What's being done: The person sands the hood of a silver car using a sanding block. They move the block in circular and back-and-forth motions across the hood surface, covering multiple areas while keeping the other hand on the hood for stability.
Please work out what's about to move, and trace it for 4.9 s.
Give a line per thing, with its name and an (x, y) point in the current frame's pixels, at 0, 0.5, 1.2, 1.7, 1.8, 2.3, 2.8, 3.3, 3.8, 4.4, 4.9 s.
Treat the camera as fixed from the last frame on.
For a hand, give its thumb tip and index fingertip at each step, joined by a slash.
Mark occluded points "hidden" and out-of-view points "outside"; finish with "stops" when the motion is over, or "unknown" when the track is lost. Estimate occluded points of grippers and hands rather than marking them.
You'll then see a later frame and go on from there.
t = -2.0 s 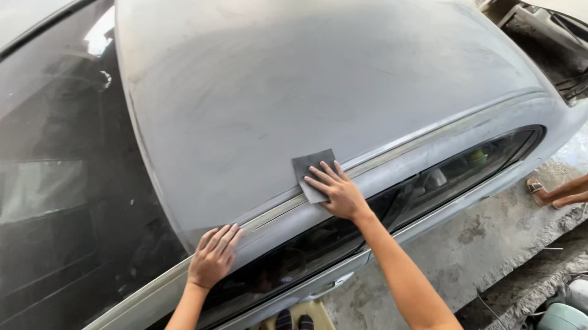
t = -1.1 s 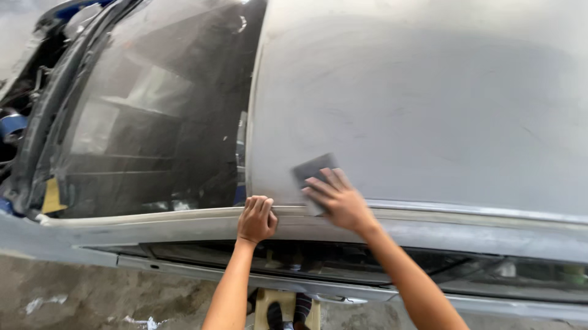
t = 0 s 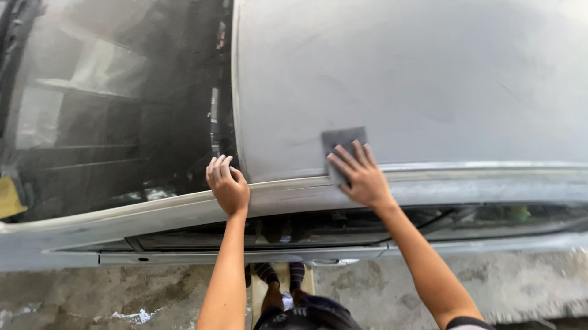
dark gray sanding block: (345, 154) (320, 159) (286, 138) (317, 119) (284, 153) (285, 119) (331, 64) (360, 59) (337, 98) (319, 142) (268, 136)
left hand: (232, 168)/(230, 158) (239, 178)/(242, 170) (237, 169)/(239, 157) (245, 169)/(247, 153) (244, 169)/(247, 153) (243, 169)/(246, 151) (244, 171)/(247, 153) (244, 171)/(247, 153) (243, 172)/(246, 154) (239, 167)/(241, 147) (256, 185)/(244, 164)
right hand: (335, 186)/(329, 155) (311, 191)/(304, 161) (273, 173)/(267, 142) (297, 147)/(298, 119) (281, 184)/(273, 156) (275, 147)/(272, 120) (306, 82)/(314, 60) (333, 84)/(339, 58) (318, 124)/(320, 95) (313, 174)/(312, 141) (283, 162)/(261, 145)

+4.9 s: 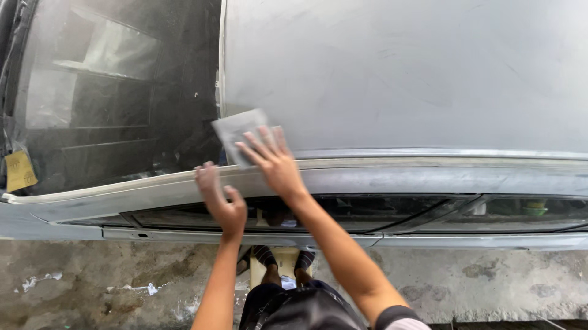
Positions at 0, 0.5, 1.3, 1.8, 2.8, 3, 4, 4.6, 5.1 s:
dark gray sanding block: (244, 137) (281, 141) (244, 118) (247, 88) (245, 27) (273, 77) (253, 11) (252, 9) outside
left hand: (227, 185)/(213, 165) (295, 171)/(289, 130) (262, 141)/(260, 121) (256, 106)/(263, 96) (270, 41)/(266, 22) (289, 102)/(294, 80) (277, 28)/(276, 2) (272, 27)/(269, 2) outside
right hand: (259, 162)/(236, 145) (305, 166)/(293, 147) (367, 141)/(367, 123) (366, 143)/(366, 126) (366, 146)/(365, 128) (365, 148)/(365, 129) (368, 157)/(367, 138) (366, 161)/(364, 143) (366, 166)/(363, 149)

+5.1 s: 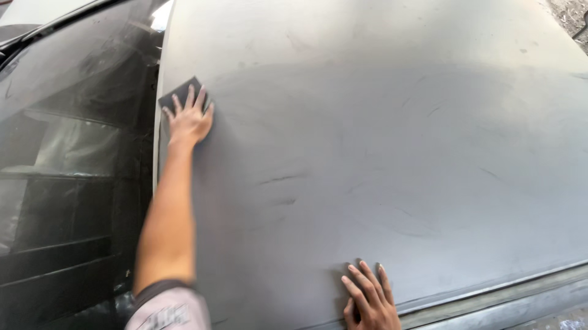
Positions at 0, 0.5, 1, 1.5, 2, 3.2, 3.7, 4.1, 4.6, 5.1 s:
dark gray sanding block: (185, 103) (245, 81) (303, 112) (324, 159) (249, 170) (305, 211) (260, 244) (191, 234) (202, 248) (190, 275)
left hand: (214, 104)/(203, 85) (274, 86)/(264, 64) (324, 130)/(320, 104) (331, 187)/(340, 163) (269, 194)/(273, 166) (310, 244)/(325, 215) (280, 271)/(284, 240) (219, 248)/(215, 218) (229, 268)/(226, 236) (222, 285)/(216, 254)
right hand: (354, 297)/(347, 278) (354, 300)/(346, 278) (353, 297)/(345, 276) (349, 301)/(344, 277) (351, 300)/(343, 280) (348, 291)/(343, 270) (348, 282)/(341, 263) (347, 277)/(340, 261) (344, 276)/(336, 259) (337, 271)/(331, 256)

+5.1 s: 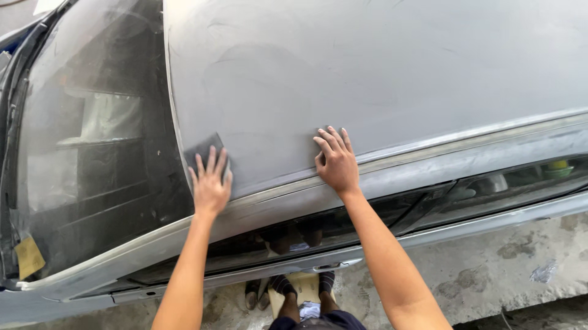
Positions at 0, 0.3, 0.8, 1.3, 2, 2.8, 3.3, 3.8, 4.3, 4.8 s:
dark gray sanding block: (208, 160) (272, 132) (302, 151) (308, 160) (277, 50) (202, 53) (190, 47) (222, 33) (289, 51) (263, 121)
left hand: (233, 170)/(226, 147) (289, 153)/(289, 127) (316, 178)/(320, 150) (323, 186)/(328, 157) (298, 64)/(295, 41) (219, 64)/(217, 45) (211, 50)/(204, 36) (250, 37)/(239, 18) (301, 71)/(305, 50) (268, 146)/(273, 124)
right hand: (323, 153)/(316, 140) (337, 146)/(332, 134) (369, 146)/(363, 130) (371, 147)/(365, 134) (374, 147)/(368, 135) (378, 153)/(369, 141) (377, 155)/(368, 142) (377, 153)/(368, 141) (377, 154)/(369, 142) (376, 146)/(369, 135)

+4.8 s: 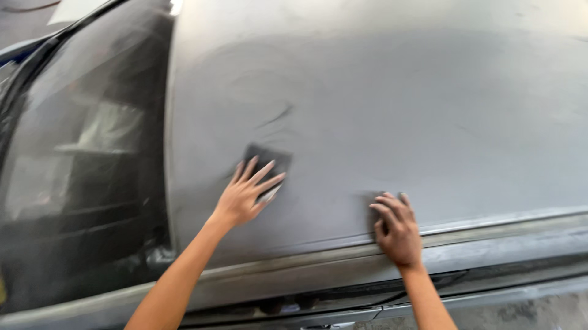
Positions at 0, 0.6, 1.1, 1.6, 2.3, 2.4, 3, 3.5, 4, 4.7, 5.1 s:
dark gray sanding block: (266, 171) (237, 174) (271, 197) (320, 188) (228, 164) (227, 196) (283, 171) (241, 135) (252, 98) (343, 126) (258, 87)
left hand: (268, 198)/(276, 175) (258, 192)/(256, 169) (288, 219)/(288, 192) (331, 211)/(338, 184) (254, 175)/(243, 155) (254, 210)/(243, 185) (304, 194)/(304, 170) (269, 149)/(259, 129) (275, 112)/(268, 91) (352, 150)/(355, 130) (282, 93)/(271, 73)
right hand: (382, 216)/(375, 204) (388, 210)/(379, 199) (384, 208)/(378, 198) (403, 211)/(399, 202) (411, 219)/(409, 217) (410, 221)/(407, 218) (411, 228)/(408, 226) (413, 234)/(409, 231) (414, 238)/(409, 234) (404, 239)/(403, 235) (400, 237)/(401, 233)

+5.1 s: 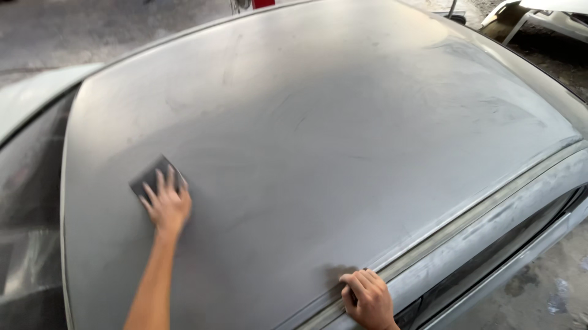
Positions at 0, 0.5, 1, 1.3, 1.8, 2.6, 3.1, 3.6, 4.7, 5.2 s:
dark gray sanding block: (159, 182) (147, 181) (219, 167) (328, 234) (298, 210) (228, 153) (254, 191) (270, 248) (278, 287) (292, 294)
left hand: (186, 180)/(170, 163) (173, 174)/(157, 161) (259, 174)/(249, 154) (337, 273)/(342, 242) (311, 237)/(314, 209) (251, 161)/(242, 147) (279, 201)/(270, 179) (293, 273)/(286, 245) (283, 312)/(280, 296) (258, 328)/(251, 307)
right hand: (347, 283)/(346, 279) (341, 277)/(341, 278) (351, 279)/(345, 267) (357, 279)/(350, 257) (358, 287)/(347, 264) (362, 277)/(348, 258) (357, 267)/(346, 251) (351, 261)/(341, 245) (293, 318)/(273, 291) outside/(279, 295)

